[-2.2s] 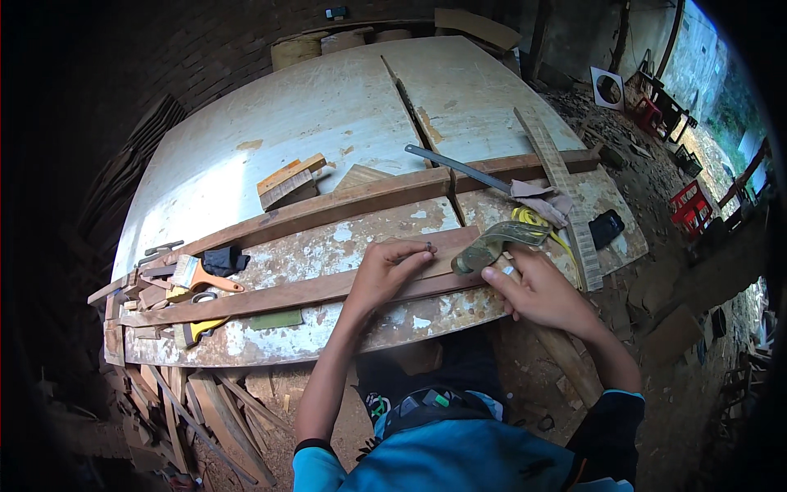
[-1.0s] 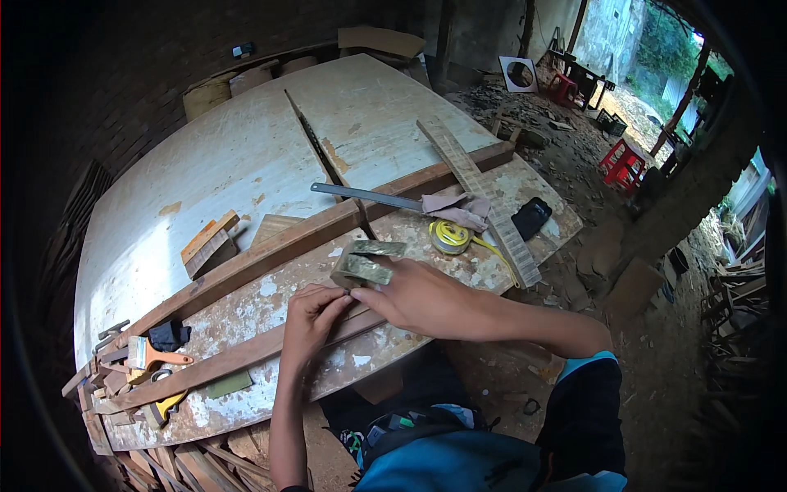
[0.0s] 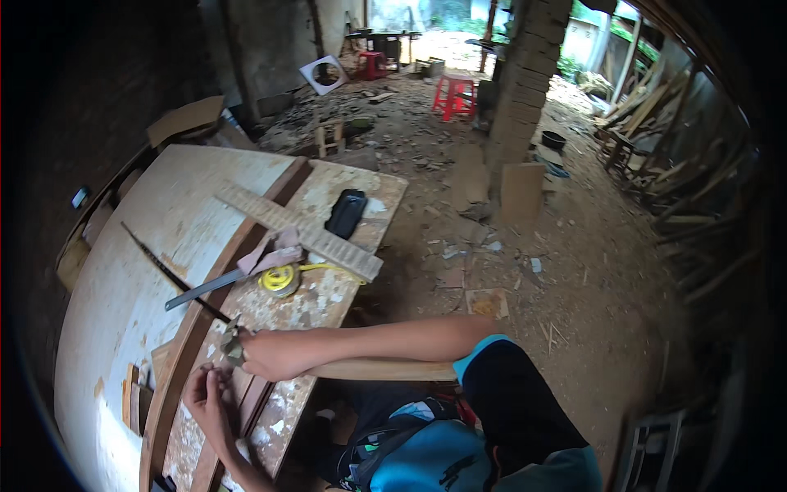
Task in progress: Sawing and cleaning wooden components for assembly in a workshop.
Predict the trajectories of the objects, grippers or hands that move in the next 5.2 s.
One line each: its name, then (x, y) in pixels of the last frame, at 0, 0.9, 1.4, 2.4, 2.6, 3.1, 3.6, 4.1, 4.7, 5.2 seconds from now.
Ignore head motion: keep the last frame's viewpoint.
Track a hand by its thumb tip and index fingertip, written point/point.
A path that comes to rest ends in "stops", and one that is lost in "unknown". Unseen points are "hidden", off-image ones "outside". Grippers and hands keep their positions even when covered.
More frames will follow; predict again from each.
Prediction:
claw hammer with wooden handle: (236, 346) (254, 332) (257, 335) (255, 334) (225, 323) (213, 346) (221, 308) (262, 330) (261, 321) (262, 322)
small metal nail: (228, 373) (219, 365) (233, 364) (239, 357) (240, 361) (240, 363) (240, 364) (243, 372) (234, 363) (235, 361)
left hand: (212, 371)/(212, 365) (221, 369)/(223, 364) (237, 374)/(236, 366) (240, 367)/(240, 359) (240, 370)/(240, 362) (238, 375)/(238, 377) (241, 372)/(241, 366) (243, 379)/(244, 372) (237, 370)/(236, 362) (238, 370)/(238, 362)
right hand: (251, 366)/(256, 352) (255, 353)/(266, 331) (258, 361)/(273, 345) (258, 358)/(261, 348) (229, 353)/(239, 342) (222, 376)/(223, 363) (219, 345)/(238, 333) (264, 354)/(273, 347) stops

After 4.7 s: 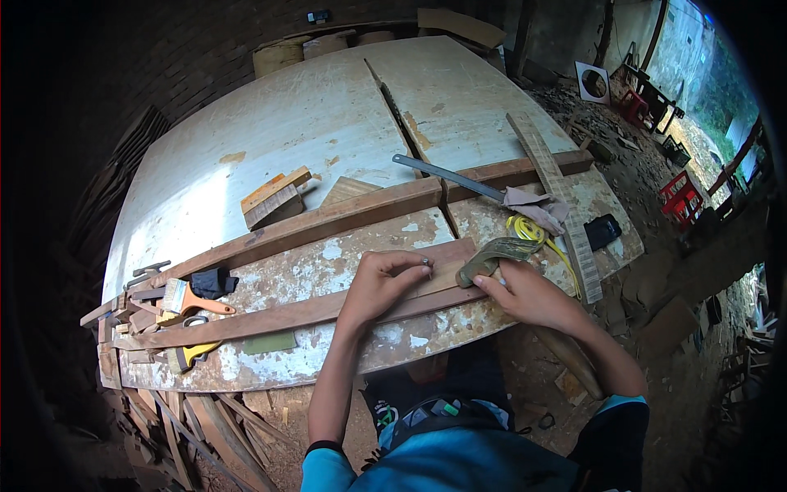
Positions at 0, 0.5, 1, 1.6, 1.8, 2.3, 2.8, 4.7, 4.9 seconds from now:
claw hammer with wooden handle: (496, 256) (496, 257) (495, 258) (485, 239) (477, 247) (477, 246) (416, 217) (425, 246) (425, 246)
small metal nail: (427, 263) (429, 262) (431, 262) (437, 268) (437, 266) (423, 270) (410, 274) hidden hidden
left hand: (425, 271)/(427, 263) (426, 272)/(430, 265) (428, 272)/(430, 264) (430, 273)/(433, 265) (432, 273)/(434, 265) (429, 271)/(432, 263) (408, 275)/(412, 271) (338, 208)/(324, 196) (493, 154)/(483, 152)
right hand: (481, 280)/(481, 275) (480, 282)/(481, 277) (479, 281)/(479, 277) (461, 281)/(458, 261) (469, 283)/(458, 259) (458, 279)/(455, 261) (436, 230)/(428, 201) (665, 329)/(664, 316) (662, 335)/(660, 329)

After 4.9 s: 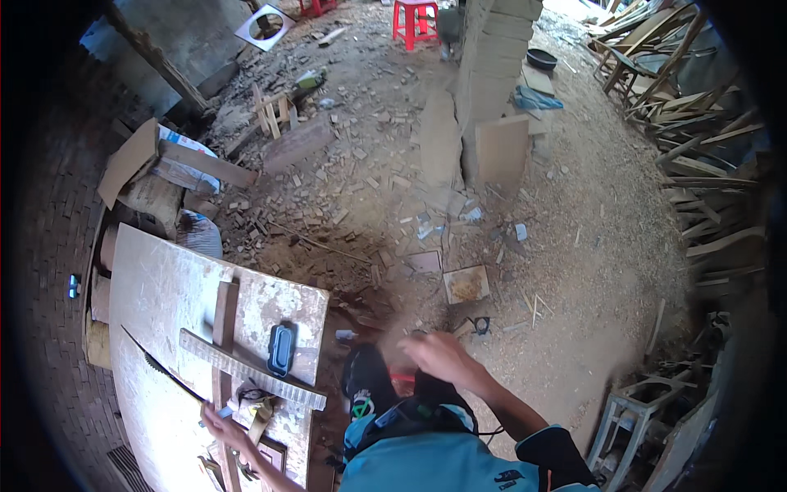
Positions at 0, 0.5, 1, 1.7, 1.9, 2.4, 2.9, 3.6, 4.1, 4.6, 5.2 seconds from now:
left hand: (207, 410)/(205, 403) (321, 176)/(321, 176) (431, 198)/(431, 196) (430, 205)/(429, 205) (392, 229)/(391, 232) (312, 139)/(312, 142) (351, 15)/(352, 16) outside outside outside outside
right hand: (409, 354)/(404, 347) (450, 270)/(450, 266) (457, 204)/(462, 195) (444, 194)/(448, 190) (433, 186)/(434, 185) (400, 103)/(403, 105) (350, 6)/(348, 10) outside outside outside outside

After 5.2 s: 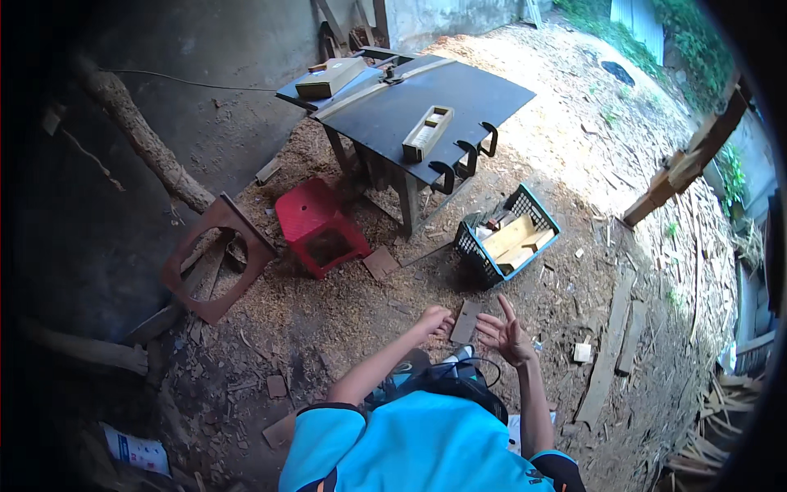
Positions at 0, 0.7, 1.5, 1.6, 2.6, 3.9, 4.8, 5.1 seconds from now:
long wooden box jig: (428, 133) (430, 132) (437, 91) (440, 91) (439, 134) hidden hidden hidden
narrow wooden stick: hidden hidden hidden hidden hidden (502, 240) (516, 241) (520, 241)
long pale gray plank: hidden hidden hidden hidden hidden (498, 235) (509, 240) (511, 246)
left hand: (450, 316)/(452, 319) (440, 149)/(413, 128) (443, 104)/(435, 104) (447, 109)/(434, 102) (442, 148)/(423, 128) (503, 262)/(501, 260) (501, 247)/(495, 242) (503, 252)/(501, 245)
right hand: (517, 324)/(499, 300) (543, 285)/(544, 286) (536, 186)/(531, 187) (537, 187)/(531, 188) (564, 289)/(559, 292) (507, 249)/(504, 248) (512, 240)/(514, 237) (520, 243)/(519, 237)

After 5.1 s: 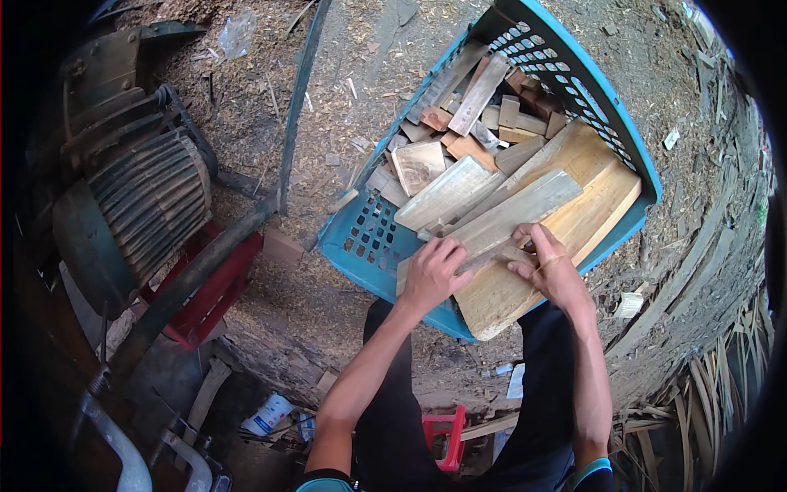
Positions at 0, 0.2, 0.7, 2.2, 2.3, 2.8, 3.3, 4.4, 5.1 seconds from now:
small wooden jig with metal plate: hidden hidden hidden (444, 239) (429, 234) (447, 220) (430, 196) (436, 203) (400, 251)
narrow wooden stick: (516, 255) (501, 242) (542, 171) (505, 199) (504, 199) (501, 200) (504, 200) (509, 207) (508, 209)
long pale gray plank: (494, 228) (491, 176) (437, 134) stops
wide yellowish plank: (547, 191) (547, 191) (547, 191) (535, 251) (535, 251) (538, 253) (542, 254) (545, 253) (542, 205)
second wide yellowish plank: (566, 240) (566, 240) (566, 240) (578, 274) (575, 275) (571, 274) (573, 274) (572, 275) (591, 250)
left hand: (465, 268)/(458, 251) (441, 233)/(430, 209) (450, 226)/(446, 209) (426, 245)/(419, 231) (413, 237)/(407, 223) (418, 224)/(405, 231) (404, 217)/(402, 212) (444, 205)/(420, 204) (364, 244)/(393, 219)
right hand: (513, 258)/(516, 230) (537, 253)/(541, 228) (568, 219)/(566, 207) (491, 281)/(496, 277) (491, 281)/(496, 277) (485, 281)/(492, 277) (491, 278)/(496, 279) (487, 279)/(492, 280) (473, 268)/(465, 263)

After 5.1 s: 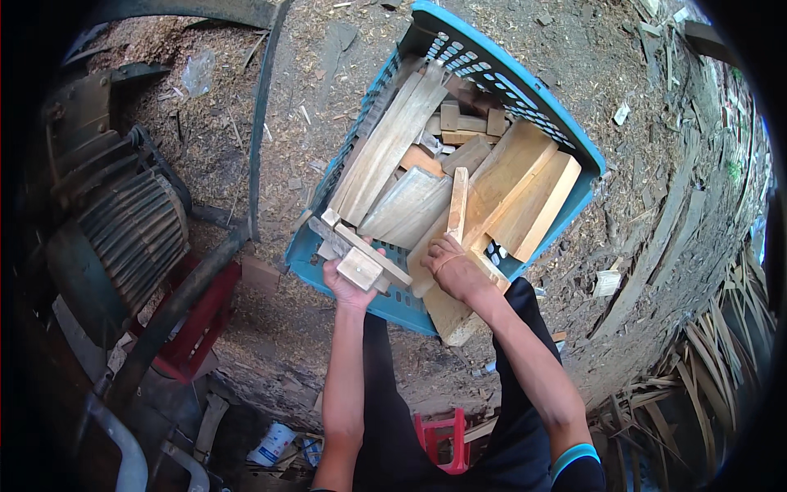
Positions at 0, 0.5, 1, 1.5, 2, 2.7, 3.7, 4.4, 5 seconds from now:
long wooden box jig: hidden (115, 468) (115, 468) (115, 468) (108, 431) outside (269, 482) outside outside
small wooden jig with metal plate: (359, 258) (450, 393) outside outside (261, 483) outside (285, 491) (301, 491) outside
wide yellowish plank: (489, 197) (472, 198) (472, 198) (472, 198) (472, 198) hidden hidden hidden hidden
left hand: (326, 256)/(350, 231) (450, 423)/(451, 359) outside outside (255, 487)/(249, 472) outside outside/(280, 487) outside/(300, 490) outside
right hand: (432, 266)/(425, 263) (466, 312)/(436, 289) (396, 489)/(382, 470) unknown

